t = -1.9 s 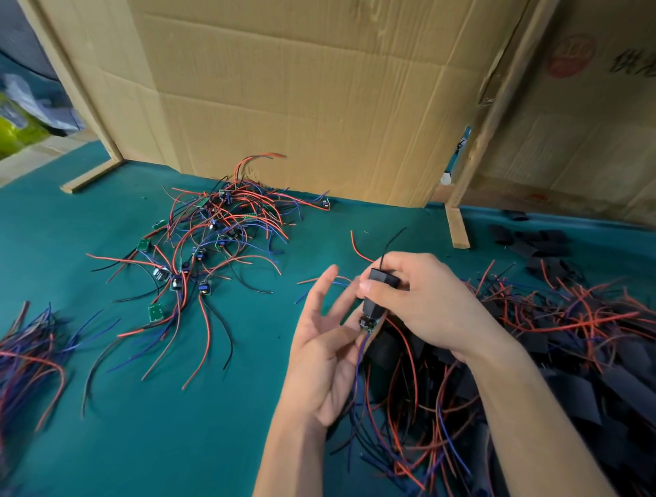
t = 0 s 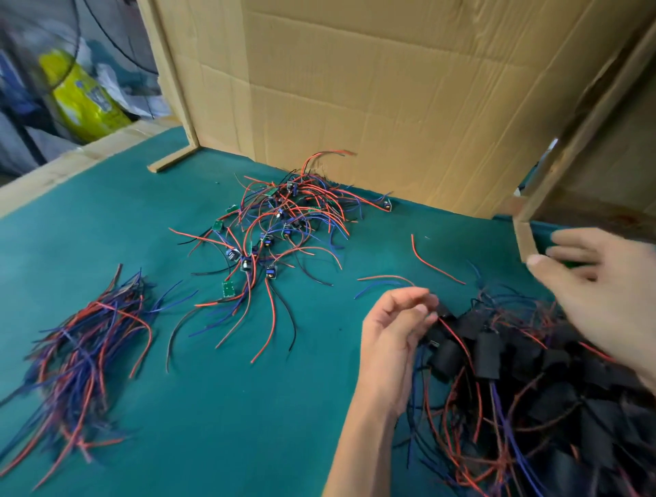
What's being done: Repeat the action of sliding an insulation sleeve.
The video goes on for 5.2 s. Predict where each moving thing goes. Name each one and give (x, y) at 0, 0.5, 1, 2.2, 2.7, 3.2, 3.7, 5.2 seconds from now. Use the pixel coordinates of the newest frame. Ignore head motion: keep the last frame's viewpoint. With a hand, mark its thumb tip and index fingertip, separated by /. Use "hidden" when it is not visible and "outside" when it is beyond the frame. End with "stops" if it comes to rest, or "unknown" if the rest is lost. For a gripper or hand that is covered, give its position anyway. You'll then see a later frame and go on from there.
small circuit board with wires: (271, 272) (274, 269) (385, 212) (425, 332) (405, 321) (405, 337) (423, 328) (451, 317)
black insulation sleeve: hidden hidden hidden (620, 231) (421, 316) (415, 336) (483, 278) (481, 308)
right hand: (532, 257)/(536, 240) (274, 277)/(275, 263) (384, 211)/(387, 225) (593, 242)/(608, 221) (412, 330)/(406, 308) (416, 348)/(419, 342) (472, 287)/(492, 265) (481, 319)/(486, 292)

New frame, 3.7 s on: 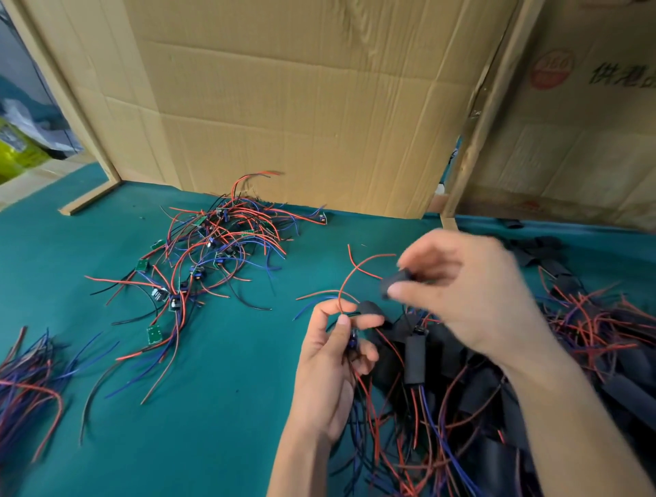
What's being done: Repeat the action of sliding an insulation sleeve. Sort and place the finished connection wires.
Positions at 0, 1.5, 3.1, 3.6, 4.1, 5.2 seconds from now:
small circuit board with wires: (353, 341) (378, 326) hidden hidden hidden hidden
black insulation sleeve: (396, 284) (399, 314) hidden hidden hidden hidden
small circuit board with wires: (175, 302) (175, 302) (175, 302) (176, 314) (257, 259) (350, 336)
left hand: (350, 317)/(355, 311) (372, 333)/(377, 313) (374, 339)/(372, 317) unknown
right hand: (388, 294)/(401, 271) (401, 324)/(400, 298) (365, 298)/(366, 290) (178, 335)/(163, 330) (280, 253)/(264, 252) (513, 271)/(512, 260)

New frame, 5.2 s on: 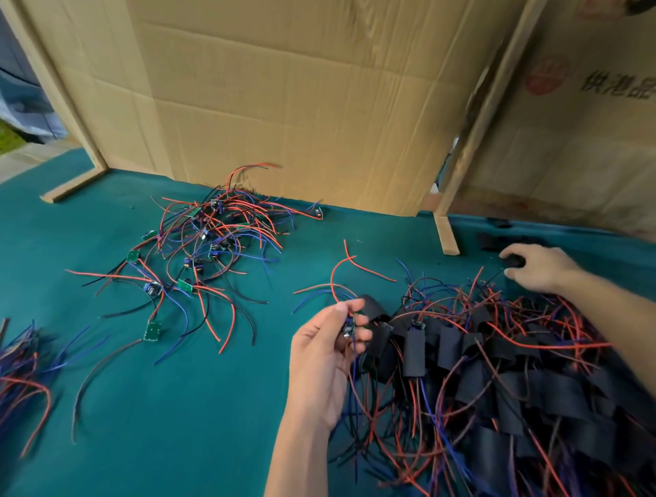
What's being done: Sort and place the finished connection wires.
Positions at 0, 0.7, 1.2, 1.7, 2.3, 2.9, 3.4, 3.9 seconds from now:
small circuit board with wires: (348, 330) (351, 335) (356, 334) (360, 338) (362, 338) (366, 321) (369, 323) (381, 324)
black insulation sleeve: (514, 261) (506, 268) (407, 226) (398, 244) (380, 271) (377, 294) (377, 305) (383, 305)
left hand: (346, 307)/(367, 307) (353, 311)/(365, 293) (357, 313)/(369, 294) (363, 317)/(377, 297) (367, 318)/(377, 307) (372, 334)/(362, 294) (373, 329)/(358, 289) (383, 336)/(382, 310)
right hand: (502, 269)/(501, 258) (520, 276)/(511, 279) (419, 219)/(426, 212) (415, 238)/(428, 233) (389, 259)/(423, 232) (380, 283)/(408, 242) (381, 288)/(407, 239) (381, 287)/(390, 260)

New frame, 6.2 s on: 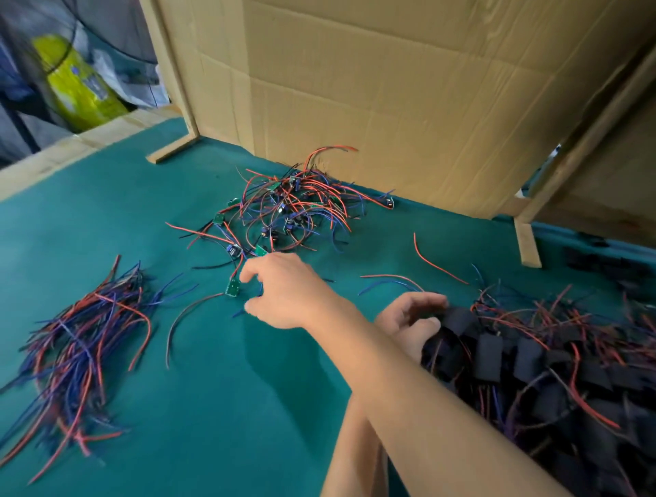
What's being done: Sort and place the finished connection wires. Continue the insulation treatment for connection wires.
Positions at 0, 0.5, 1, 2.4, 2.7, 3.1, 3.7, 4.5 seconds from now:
small circuit board with wires: (260, 251) (264, 255) (397, 299) (396, 330) (399, 330) (396, 331) (396, 331) (401, 336)
small circuit board with wires: (268, 232) (268, 232) (354, 292) (273, 260) stops
black insulation sleeve: hidden hidden hidden hidden hidden hidden (507, 218) (426, 299)
right hand: (255, 302)/(245, 279) (295, 286)/(287, 289) (480, 259)/(482, 264) (393, 217)/(404, 218) (628, 293)/(650, 284) (601, 311)/(624, 308) (505, 232)/(497, 220) (437, 314)/(427, 289)

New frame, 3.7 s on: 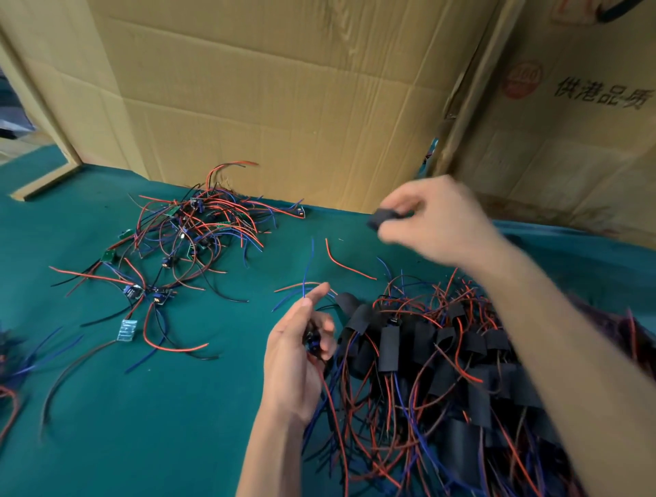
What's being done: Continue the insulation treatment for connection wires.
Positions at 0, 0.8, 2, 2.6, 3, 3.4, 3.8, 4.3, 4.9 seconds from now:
small circuit board with wires: (313, 340) (315, 345) (320, 347) (328, 350) (327, 350) (322, 348) (322, 348) (314, 342) (339, 310)
black insulation sleeve: (383, 218) (326, 306) (350, 298) (412, 266) (417, 268) (394, 273) (409, 271) (309, 320) (364, 275)
left hand: (309, 301)/(329, 289) (315, 306)/(326, 313) (334, 310)/(344, 336) (349, 322)/(373, 331) (348, 324)/(372, 333) (343, 320)/(367, 333) (342, 321)/(365, 332) (295, 288)/(350, 291) (345, 326)/(340, 305)
right hand: (381, 232)/(379, 220) (338, 318)/(325, 296) (328, 313)/(337, 291) (418, 240)/(416, 244) (422, 244)/(422, 245) (397, 249)/(399, 247) (410, 248)/(413, 243) (292, 302)/(340, 237) (364, 252)/(421, 219)

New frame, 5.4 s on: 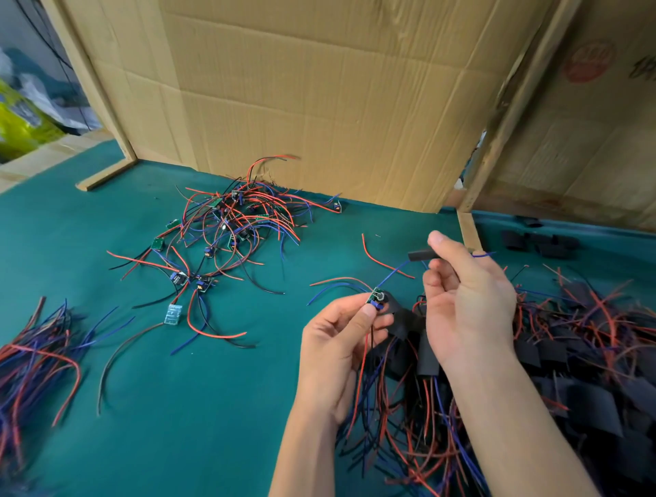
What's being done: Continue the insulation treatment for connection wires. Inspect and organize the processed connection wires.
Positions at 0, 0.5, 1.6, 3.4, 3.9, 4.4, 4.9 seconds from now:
small circuit board with wires: (203, 284) (203, 284) (203, 284) (203, 284) (201, 290) (286, 238) (349, 290)
black insulation sleeve: (423, 255) (388, 285) (382, 304) hidden hidden hidden hidden
left hand: (374, 310)/(377, 299) (374, 310)/(373, 299) (378, 316)/(374, 300) (345, 288)/(355, 266) unknown
right hand: (427, 238)/(469, 241) (386, 256)/(446, 222) (376, 281)/(417, 234) (320, 307)/(306, 270) (195, 298)/(207, 280) (290, 250)/(276, 242) (358, 289)/(349, 284)

